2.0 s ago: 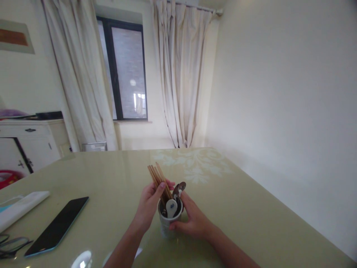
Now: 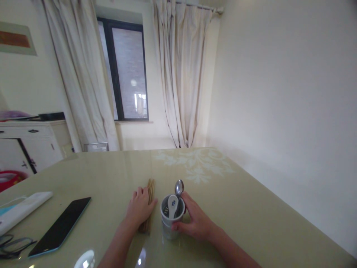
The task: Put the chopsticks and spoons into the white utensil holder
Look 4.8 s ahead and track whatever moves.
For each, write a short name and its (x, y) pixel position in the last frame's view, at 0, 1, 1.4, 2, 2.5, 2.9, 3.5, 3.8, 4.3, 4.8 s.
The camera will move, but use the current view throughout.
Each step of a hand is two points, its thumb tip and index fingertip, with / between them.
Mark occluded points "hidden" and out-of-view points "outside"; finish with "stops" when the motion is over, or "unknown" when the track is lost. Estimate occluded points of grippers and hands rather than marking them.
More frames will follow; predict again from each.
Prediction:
metal spoon: (180, 192) (179, 187) (180, 185) (186, 162) (148, 180) (148, 187) (145, 192) (143, 196) stops
metal spoon: (177, 194) (174, 192) (174, 192) (170, 192) (166, 191) (169, 191) (174, 160) (159, 161) (146, 186) (142, 192)
white ceramic soup spoon: (172, 205) (171, 208) (171, 208) (171, 208) (171, 208) (171, 208) (171, 208) (171, 208) (170, 204) (175, 187)
left hand: (153, 197)/(148, 191) (155, 197)/(156, 188) (156, 192)/(160, 185) (183, 163)/(185, 157) (146, 178)/(147, 181) (148, 185)/(148, 187) (171, 163)/(173, 159) (158, 167)/(159, 169) (140, 191)/(141, 188) (164, 164)/(165, 168)
right hand: (170, 230)/(172, 203) (173, 181)/(172, 179) (178, 166)/(178, 164) (194, 149)/(196, 146) (156, 200)/(160, 187) (166, 190)/(167, 190) (179, 157)/(179, 155) (171, 174)/(171, 155) (169, 206)/(166, 204) (179, 175)/(174, 179)

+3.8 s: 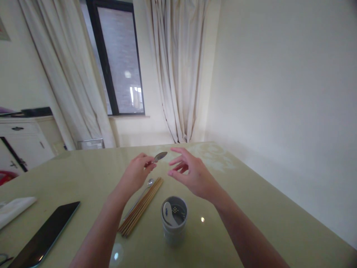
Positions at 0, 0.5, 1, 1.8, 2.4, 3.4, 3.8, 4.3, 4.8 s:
white utensil holder: (175, 221) (175, 221) (175, 221) (175, 221) (175, 221) (157, 199) (151, 194) stops
metal spoon: (155, 160) (142, 185) (133, 202) stops
white ceramic soup spoon: (169, 215) (167, 209) (172, 195) (129, 185) (131, 188) (126, 196) stops
left hand: (154, 167)/(156, 168) (136, 191)/(138, 187) (160, 164)/(162, 167) (125, 185)/(127, 186) (127, 188)/(128, 189) (162, 200)/(152, 180) (155, 193)/(143, 176) (123, 185)/(129, 184) (152, 197)/(139, 174)
right hand: (168, 175)/(168, 154) (167, 210)/(164, 207) (177, 176)/(172, 181) (181, 185)/(179, 190) (182, 186)/(180, 192) (173, 218)/(173, 190) (179, 196)/(178, 190) (192, 184)/(200, 192) (193, 179)/(201, 192)

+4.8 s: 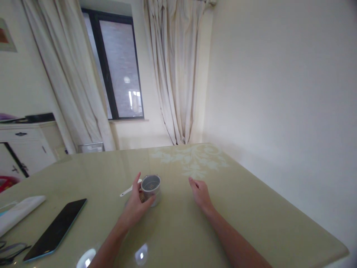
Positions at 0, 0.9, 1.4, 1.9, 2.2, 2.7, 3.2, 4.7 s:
white utensil holder: (151, 191) (177, 208) stops
wooden chopstick: hidden hidden hidden (158, 185) (179, 189) (198, 173) (183, 182) (176, 186)
left hand: (153, 193)/(140, 173) (155, 202)/(158, 194) (145, 200)/(146, 202) (151, 191)/(152, 193) (162, 203)/(167, 199) (145, 194)/(148, 193) (143, 196)/(143, 199) (139, 198)/(140, 199)
right hand: (190, 177)/(197, 188) (185, 181)/(192, 193) (183, 181)/(192, 193) (191, 177)/(190, 189) (181, 191)/(175, 189) (206, 170)/(202, 171) (183, 180)/(181, 185) (212, 165)/(211, 163)

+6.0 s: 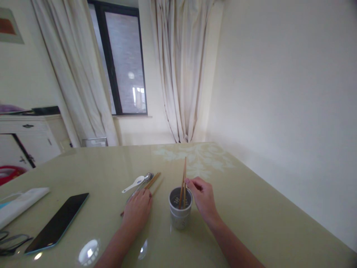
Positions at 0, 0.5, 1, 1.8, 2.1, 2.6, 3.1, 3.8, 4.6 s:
wooden chopstick: hidden (160, 189) (177, 185) (192, 180) (187, 184) (185, 184) hidden hidden hidden
wooden chopstick: hidden hidden hidden hidden hidden (151, 186) (178, 185) (195, 179) hidden
left hand: (149, 197)/(150, 200) (155, 194)/(158, 196) (169, 195)/(173, 195) (142, 193)/(142, 193) (142, 194)/(142, 197) (145, 193)/(145, 196) (169, 196)/(171, 196) (142, 193)/(143, 195) (169, 195)/(172, 195)
right hand: (186, 178)/(185, 189) (188, 177)/(184, 188) (179, 184)/(177, 187) (194, 174)/(193, 177) (187, 179)/(187, 184) (187, 178)/(185, 184) (179, 183)/(178, 186) (198, 171)/(195, 171) (179, 184)/(178, 189)

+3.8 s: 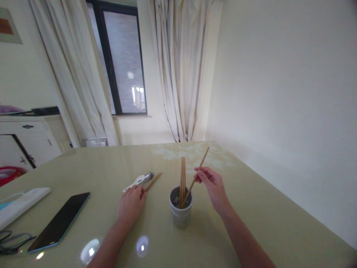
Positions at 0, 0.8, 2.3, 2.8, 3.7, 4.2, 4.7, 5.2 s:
metal spoon: (146, 179) (146, 179) (146, 179) (146, 179) (146, 179) (159, 174) (159, 175) (164, 177)
wooden chopstick: hidden (140, 195) (167, 185) (205, 168) (187, 180) (188, 179) (185, 181) (184, 181)
left hand: (142, 192)/(143, 194) (169, 193)/(172, 193) (163, 188)/(165, 189) (151, 184)/(155, 182) (139, 185)/(140, 187) (153, 182)/(152, 184) (154, 182)/(152, 184) (157, 184)/(157, 186)
right hand: (198, 170)/(195, 170) (179, 183)/(178, 188) (187, 176)/(185, 180) (209, 165)/(207, 167) (188, 176)/(186, 185) (188, 175)/(187, 181) (184, 180)/(183, 185) (185, 179)/(182, 181)

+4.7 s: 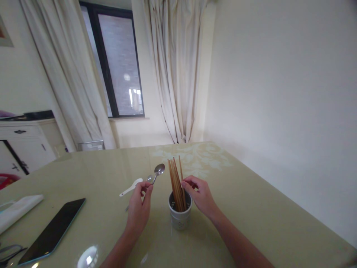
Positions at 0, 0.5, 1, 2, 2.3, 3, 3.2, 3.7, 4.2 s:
metal spoon: (138, 191) (138, 191) (138, 191) (167, 183) (183, 188) (191, 194) (191, 193) (193, 188) (189, 190)
metal spoon: (155, 178) (159, 180) (177, 183) (181, 188) stops
white ceramic soup spoon: (132, 187) (132, 187) (132, 187) (132, 187) (132, 187) (142, 185) (143, 179) (156, 186) (147, 185)
left hand: (151, 185)/(150, 187) (155, 187)/(155, 189) (157, 191)/(160, 190) (155, 192)/(157, 193) (152, 192)/(157, 188) (138, 187)/(140, 190) (143, 182)/(143, 183) (159, 190)/(156, 187) (151, 186)/(152, 181)
right hand: (182, 181)/(181, 186) (183, 180)/(180, 183) (199, 173)/(194, 174) (188, 188)/(184, 180) (201, 178)/(197, 178) (190, 179)/(188, 178) (189, 179)/(188, 178) (187, 182)/(186, 179) (184, 186)/(183, 183)

